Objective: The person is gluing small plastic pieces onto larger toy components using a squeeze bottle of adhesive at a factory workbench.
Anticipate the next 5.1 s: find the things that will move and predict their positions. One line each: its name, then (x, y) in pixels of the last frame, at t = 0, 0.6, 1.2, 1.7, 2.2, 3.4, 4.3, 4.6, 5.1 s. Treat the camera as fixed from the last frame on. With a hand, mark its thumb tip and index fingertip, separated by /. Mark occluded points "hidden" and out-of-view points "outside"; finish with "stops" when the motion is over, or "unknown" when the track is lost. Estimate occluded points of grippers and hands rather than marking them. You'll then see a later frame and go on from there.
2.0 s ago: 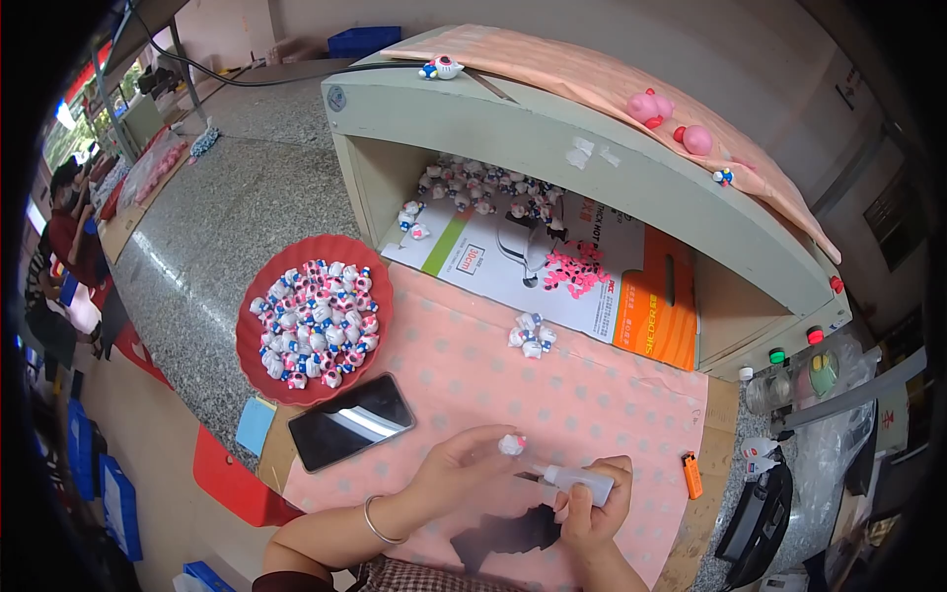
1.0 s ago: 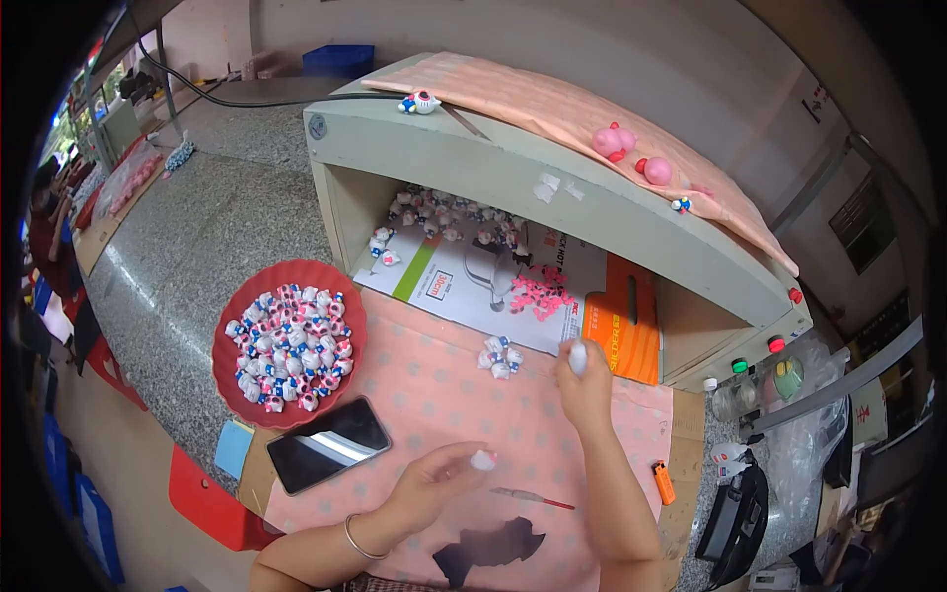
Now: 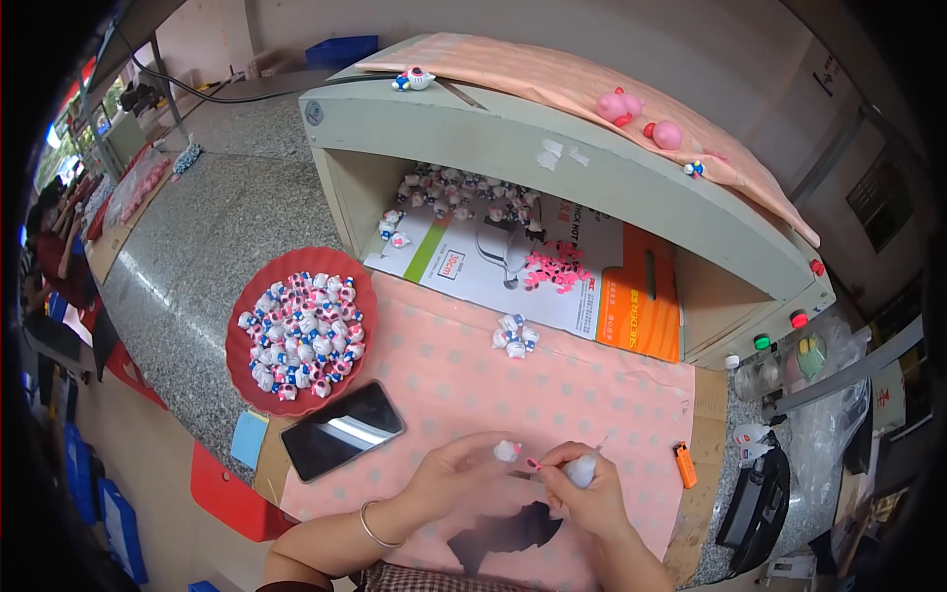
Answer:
translucent glue squeeze bottle: (582, 471) (559, 464) (557, 463) (586, 454) (601, 455) (655, 396) (653, 434) (651, 446) (639, 446)
small white cat figurine: (506, 450) (516, 454) (520, 449) (492, 428) hidden hidden hidden hidden hidden
handful of white cat figurines: hidden hidden hidden hidden hidden hidden (480, 295) (493, 356) (491, 350)
tiny pink plastic bow: (533, 463) (524, 457) (524, 453) (495, 421) hidden hidden hidden hidden hidden
left hand: (500, 468)/(508, 439) (506, 468)/(516, 446) (505, 454)/(525, 438) (474, 428)/(489, 412) (468, 418)/(469, 391) (603, 194)/(598, 171) (568, 297)/(572, 277) (588, 359)/(598, 327) (549, 259)/(555, 245)
right hand: (547, 464)/(549, 464) (525, 467)/(534, 457) (522, 463)/(531, 453) (567, 464)/(578, 440) (587, 464)/(595, 433) (646, 401)/(654, 373) (642, 441)/(652, 414) (640, 453)/(651, 427) (628, 456)/(634, 431)

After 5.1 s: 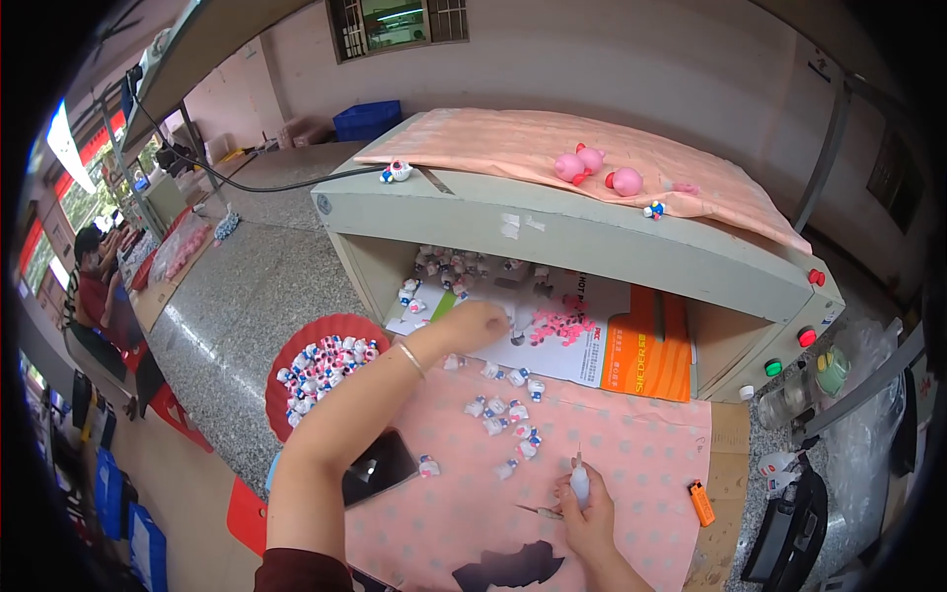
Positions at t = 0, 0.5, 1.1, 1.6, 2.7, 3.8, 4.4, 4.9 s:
translucent glue squeeze bottle: (579, 482) (573, 479) (566, 491) (556, 504) (507, 496) stops
small white cat figurine: (429, 466) (429, 466) (429, 466) (456, 492) (481, 477) stops
left hand: (495, 328)/(503, 316) (469, 362)/(474, 344) (433, 425)/(439, 415) (432, 513)/(438, 496) (439, 478)/(456, 461) (448, 468)/(464, 451) stops
right hand: (565, 491)/(576, 469) (556, 487)/(566, 467) (549, 496)/(563, 474) (539, 508)/(559, 484) (504, 501)/(515, 488) (506, 491)/(518, 483) stops

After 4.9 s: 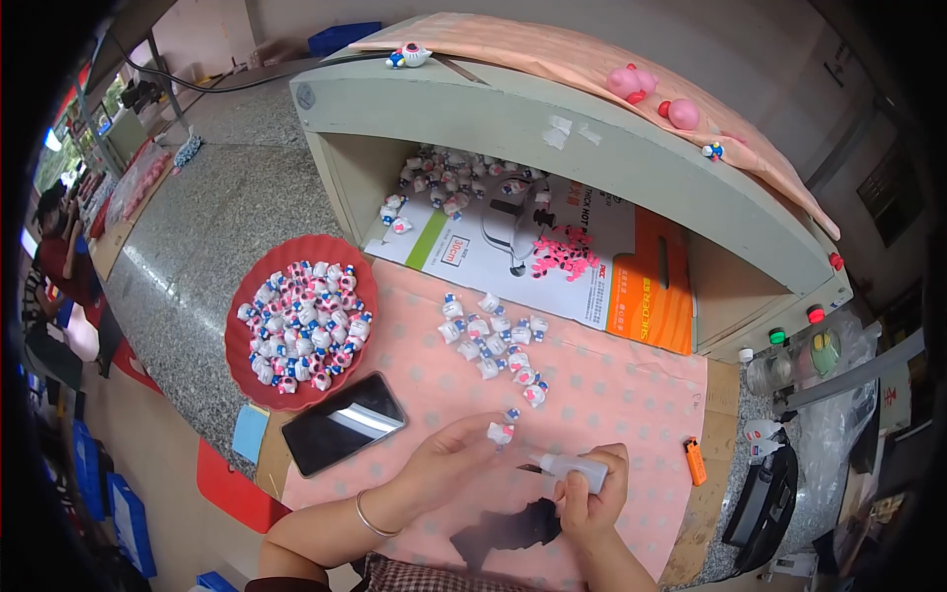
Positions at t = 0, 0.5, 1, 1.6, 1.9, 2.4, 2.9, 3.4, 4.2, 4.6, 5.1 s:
translucent glue squeeze bottle: (576, 471) (569, 474) (565, 472) (574, 472) (612, 439) (554, 281) (597, 296) (584, 321) (564, 501) (598, 470) (594, 473)
small white cat figurine: (500, 434) (490, 441) (492, 440) (491, 439) (484, 440) (463, 445) (466, 428) (480, 443) (511, 492) (522, 463) (528, 455)
tiny pink plastic bow: hidden hidden hidden hidden hidden hidden hidden hidden (529, 486) (562, 458) (544, 470)
left hand: (492, 447)/(503, 417) (485, 457)/(495, 425) (486, 457)/(497, 426) (486, 455)/(497, 423) (476, 457)/(487, 423) (457, 462)/(471, 429) (461, 446)/(476, 415) (471, 460)/(487, 425) (497, 504)/(519, 473) (509, 478)/(524, 448) (513, 472)/(525, 440)
right hand: (573, 472)/(585, 463) (566, 476)/(577, 466) (561, 475)/(572, 464) (571, 474)/(582, 465) (605, 450)/(617, 439) (564, 298)/(555, 259) (582, 302)/(582, 281) (587, 321)/(591, 307) (538, 489)/(543, 469) (561, 468)/(572, 462) (552, 478)/(556, 473)

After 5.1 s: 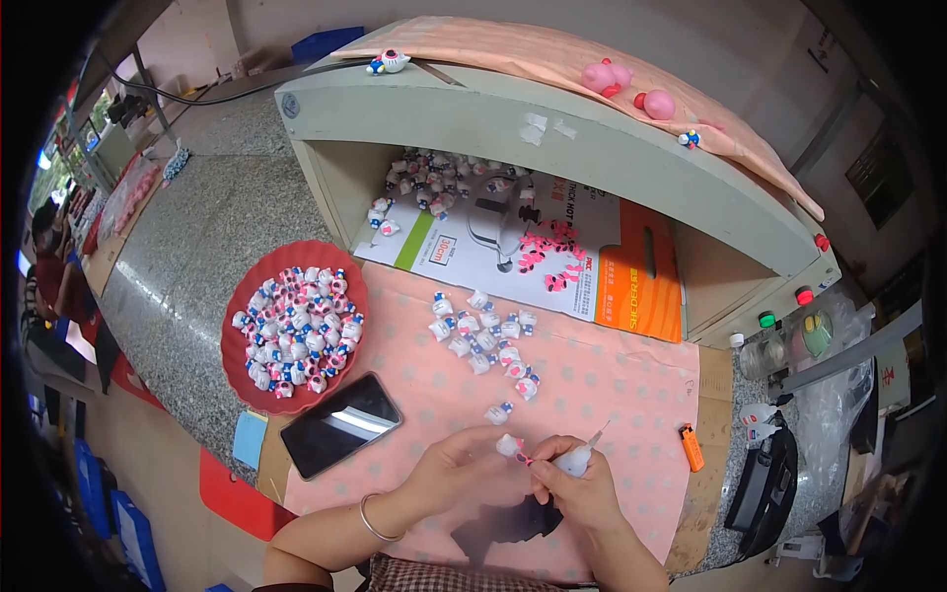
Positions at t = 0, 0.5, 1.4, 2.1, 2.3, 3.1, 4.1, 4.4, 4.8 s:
translucent glue squeeze bottle: (574, 460) (558, 460) (551, 462) (555, 462) (571, 451) (510, 511) (556, 471) stops
small white cat figurine: (509, 445) (510, 453) (513, 448) (489, 431) (347, 341) hidden hidden hidden hidden
small white cat figurine: (499, 413) (499, 413) (499, 413) (499, 413) (499, 413) hidden (491, 438) stops
tiny pink plastic bow: (525, 459) (514, 460) (518, 451) (492, 425) hidden hidden hidden hidden hidden
left hand: (496, 463)/(507, 431) (499, 468)/(510, 442) (500, 460)/(512, 438) (467, 433)/(486, 413) (357, 372)/(379, 348) (447, 492)/(463, 473) (467, 457)/(479, 423) stops
right hand: (534, 466)/(538, 462) (523, 465)/(533, 453) (517, 463)/(527, 453) (525, 459)/(534, 443) (546, 450)/(558, 429) (494, 521)/(512, 479) (556, 478)/(563, 459) (549, 469)/(560, 454) (550, 473)/(562, 460)

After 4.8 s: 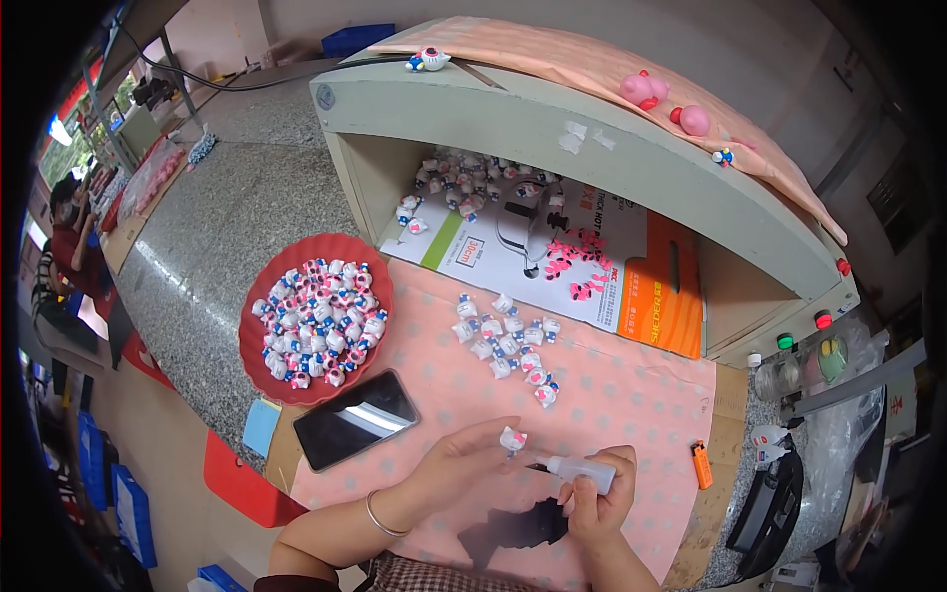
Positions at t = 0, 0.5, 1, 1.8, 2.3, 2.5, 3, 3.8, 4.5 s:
translucent glue squeeze bottle: (583, 472) (587, 470) (589, 470) (582, 477) (563, 478) (561, 478) (591, 469) (586, 279) (589, 406)
small white cat figurine: (512, 440) (514, 440) (513, 439) (507, 442) (500, 445) (498, 443) (504, 440) (487, 441) (416, 507)
left hand: (504, 454)/(519, 421) (508, 452)/(522, 421) (506, 454)/(519, 423) (501, 459)/(513, 427) (492, 464)/(502, 428) (490, 461)/(500, 426) (495, 460)/(503, 424) (474, 461)/(487, 427) (384, 548)/(397, 512)
right hand: (580, 477)/(592, 464) (584, 475)/(595, 462) (586, 473)/(598, 463) (579, 480)/(590, 469) (559, 482)/(572, 471) (558, 481)/(571, 471) (591, 467)/(601, 459) (577, 281)/(595, 273) (544, 403)/(551, 398)

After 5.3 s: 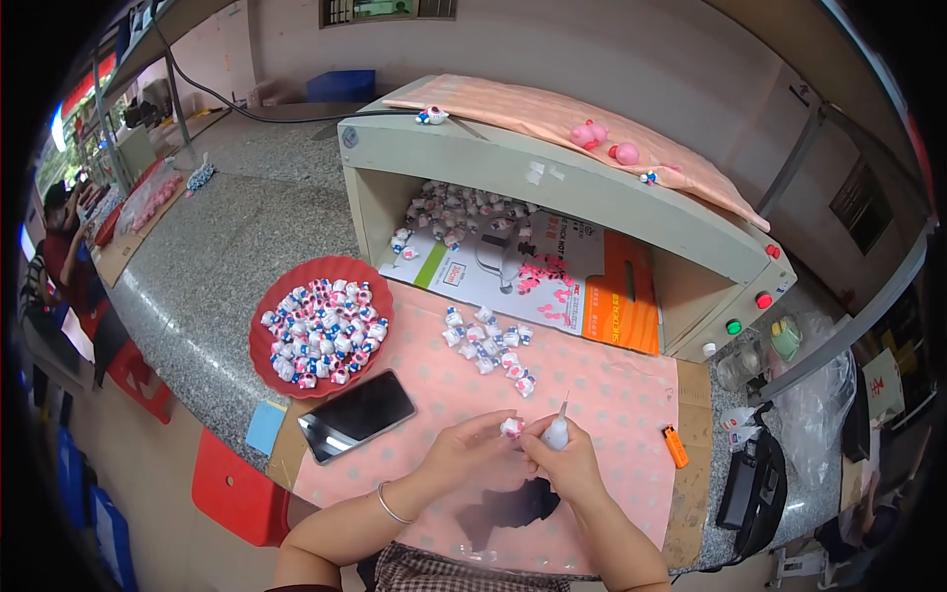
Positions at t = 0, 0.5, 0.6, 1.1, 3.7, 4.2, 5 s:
translucent glue squeeze bottle: (556, 432) (567, 415) (568, 408) hidden (595, 478) (651, 434) (642, 382)
small white cat figurine: (511, 428) (535, 405) (536, 396) (539, 384) hidden hidden hidden
tiny pink plastic bow: (518, 429) (539, 408) (540, 397) (543, 386) hidden hidden hidden
left hand: (506, 445)/(511, 414) (527, 414)/(534, 395) (528, 403)/(535, 387) (534, 390)/(542, 379) unknown
right hand: (525, 440)/(529, 436) (540, 417)/(549, 411) (542, 411)/(548, 400) unknown

